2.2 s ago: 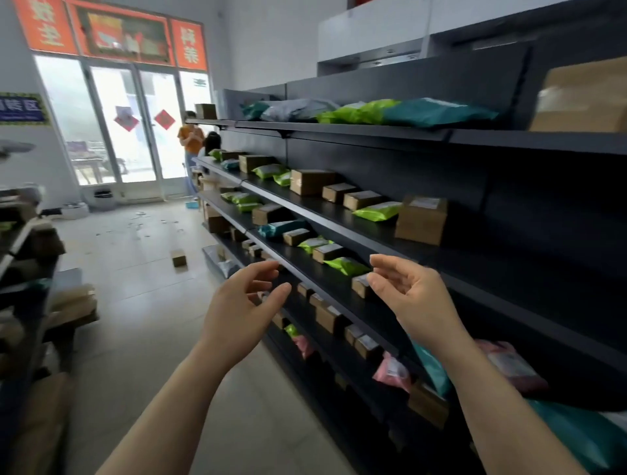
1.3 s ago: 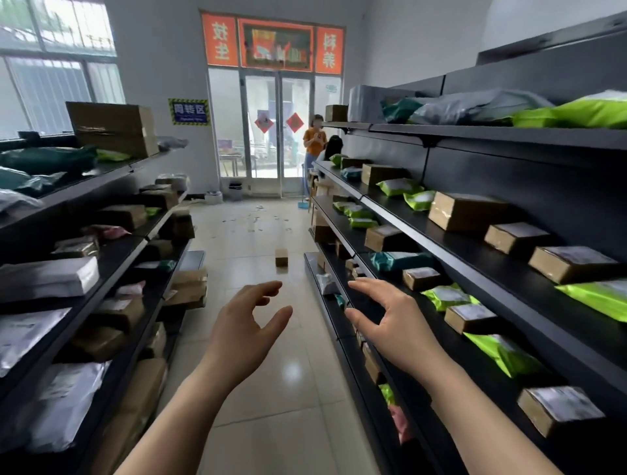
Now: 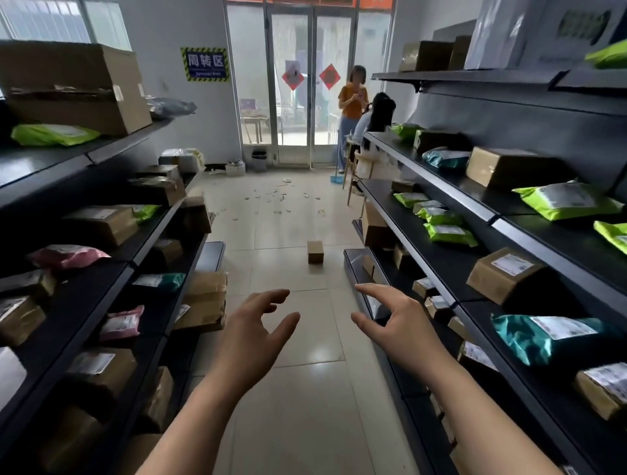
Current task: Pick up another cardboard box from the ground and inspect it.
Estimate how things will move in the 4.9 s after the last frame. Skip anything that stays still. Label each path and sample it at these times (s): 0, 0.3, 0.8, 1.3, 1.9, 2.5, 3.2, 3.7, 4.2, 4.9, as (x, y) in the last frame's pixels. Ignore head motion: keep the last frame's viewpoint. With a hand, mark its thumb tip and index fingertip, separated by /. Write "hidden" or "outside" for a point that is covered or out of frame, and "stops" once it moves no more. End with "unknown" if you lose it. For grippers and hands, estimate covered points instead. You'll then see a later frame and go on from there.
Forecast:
left hand: (298, 314)/(290, 288) (305, 260)/(300, 246) (316, 198)/(312, 190) (300, 172)/(298, 166) (294, 160)/(293, 157) (304, 150)/(302, 148) (305, 168)/(305, 167) (309, 204)/(309, 204) (310, 236)/(308, 234) (311, 246)/(308, 242)
right hand: (353, 313)/(353, 282) (344, 254)/(345, 235) (343, 194)/(343, 184) (320, 169)/(321, 162) (312, 159)/(313, 156) (318, 150)/(318, 148) (317, 168)/(318, 168) (319, 205)/(320, 205) (317, 236)/(318, 235) (315, 247)/(318, 243)

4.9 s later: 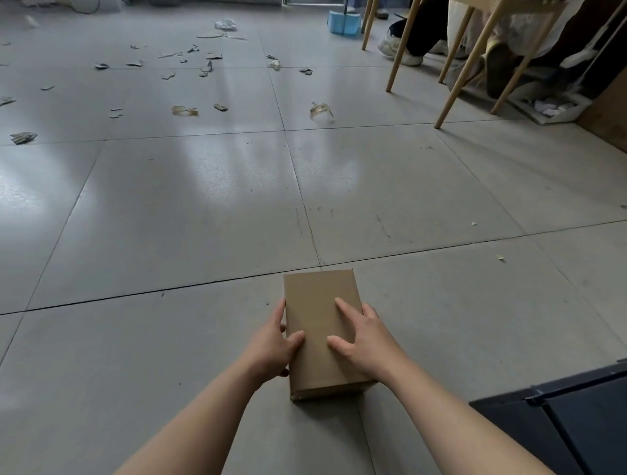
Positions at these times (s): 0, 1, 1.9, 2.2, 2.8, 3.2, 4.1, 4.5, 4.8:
small brown cardboard box with white shipping label: (324, 334) (306, 259) hidden hidden hidden hidden hidden hidden hidden
left hand: (305, 330)/(288, 291) (270, 236)/(256, 186) unknown
right hand: (327, 335)/(337, 295) (309, 245)/(325, 199) unknown

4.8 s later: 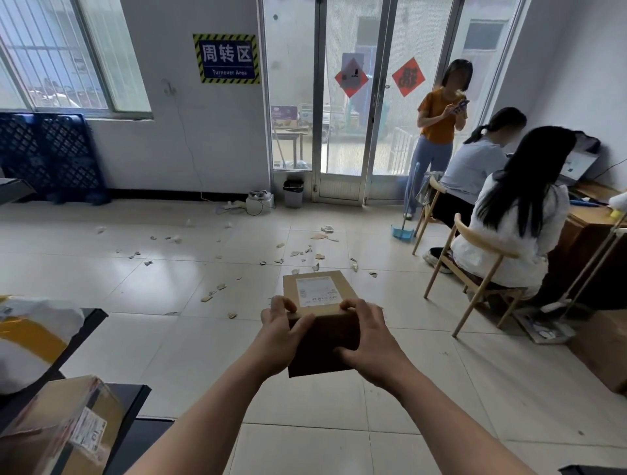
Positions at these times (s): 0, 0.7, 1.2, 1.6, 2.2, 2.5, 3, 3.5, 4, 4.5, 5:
small brown cardboard box with white shipping label: (321, 323) (344, 292) (335, 284) (322, 290) (340, 314) (341, 322) (352, 305) (342, 301) (339, 297) (347, 306) (352, 312)
left hand: (310, 312)/(297, 307) (355, 292)/(316, 289) (364, 293)/(303, 271) (349, 307)/(292, 267) (332, 353)/(326, 267) (318, 363)/(328, 273) (315, 322)/(330, 271) (335, 297)/(311, 260) (313, 276)/(322, 253) (326, 310)/(321, 266) (340, 330)/(324, 272)
right hand: (336, 347)/(339, 305) (370, 286)/(356, 271) (372, 287)/(354, 270) (358, 297)/(341, 277) (376, 322)/(331, 264) (378, 343)/(338, 261) (371, 334)/(355, 262) (346, 318)/(362, 258) (352, 297)/(353, 263) (367, 298)/(356, 266) (370, 309)/(360, 273)

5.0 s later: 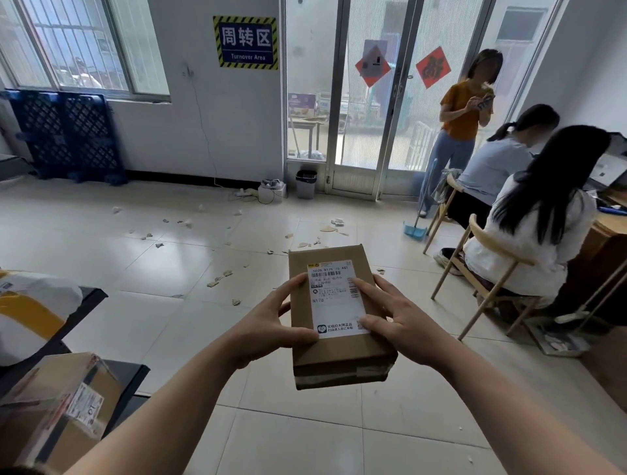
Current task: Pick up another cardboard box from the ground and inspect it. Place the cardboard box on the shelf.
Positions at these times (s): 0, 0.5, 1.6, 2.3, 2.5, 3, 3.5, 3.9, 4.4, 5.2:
small brown cardboard box with white shipping label: (338, 316) (326, 316) (255, 336) outside hidden hidden hidden hidden hidden hidden
left hand: (321, 335)/(312, 271) (304, 346)/(299, 274) (240, 376)/(212, 301) outside unknown
right hand: (358, 314)/(351, 274) (349, 328)/(345, 282) (286, 340)/(272, 297) outside unknown

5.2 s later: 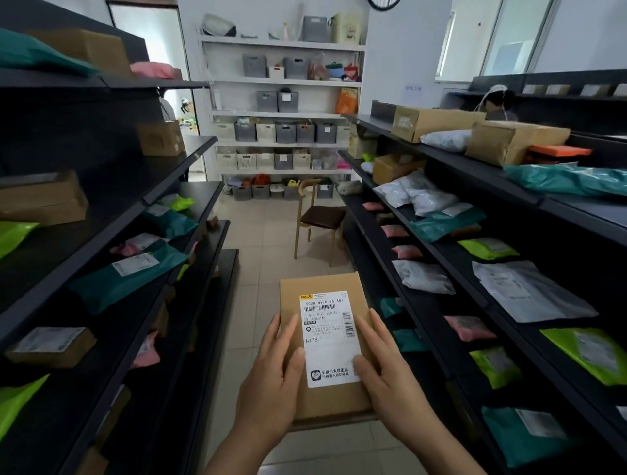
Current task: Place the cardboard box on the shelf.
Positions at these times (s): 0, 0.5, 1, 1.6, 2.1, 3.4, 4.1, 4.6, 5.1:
small brown cardboard box with white shipping label: (327, 349) (295, 263) (301, 204) (290, 171) (289, 163) (285, 139) (286, 135) (298, 130) (301, 128)
left hand: (303, 344)/(297, 306) (278, 254)/(272, 235) (288, 198)/(284, 187) (281, 168)/(280, 158) (282, 161)/(281, 154) (280, 136)/(280, 132) (282, 132)/(282, 129) (295, 127)/(295, 124) (299, 125)/(301, 122)
right hand: (354, 353)/(356, 312) (312, 261)/(311, 236) (312, 201)/(310, 184) (298, 170)/(299, 157) (296, 161)/(297, 150) (290, 137)/(291, 130) (290, 133)/(291, 128) (302, 129)/(305, 125) (304, 127)/(308, 122)

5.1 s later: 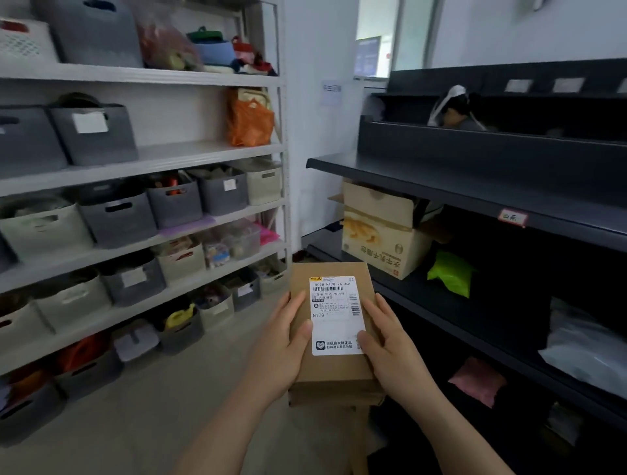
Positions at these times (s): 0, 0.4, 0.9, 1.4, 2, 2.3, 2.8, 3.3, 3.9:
small brown cardboard box with white shipping label: (335, 332) (314, 301) (368, 265) (429, 218) (488, 154) (516, 150) (533, 168) (535, 173) (537, 172)
left hand: (312, 316)/(306, 282) (296, 282)/(300, 253) (353, 246)/(357, 224) (416, 201)/(420, 182) (475, 128)/(481, 114) (503, 120)/(507, 111) (523, 137)/(526, 131) (527, 141)/(531, 141) (521, 129)/(519, 129)
right hand: (359, 328)/(362, 286) (335, 300)/(347, 264) (388, 264)/(402, 235) (449, 215)/(464, 191) (510, 137)/(530, 117) (538, 127)/(553, 112) (557, 149)/(567, 139) (560, 152)/(560, 150) (576, 143)/(589, 143)

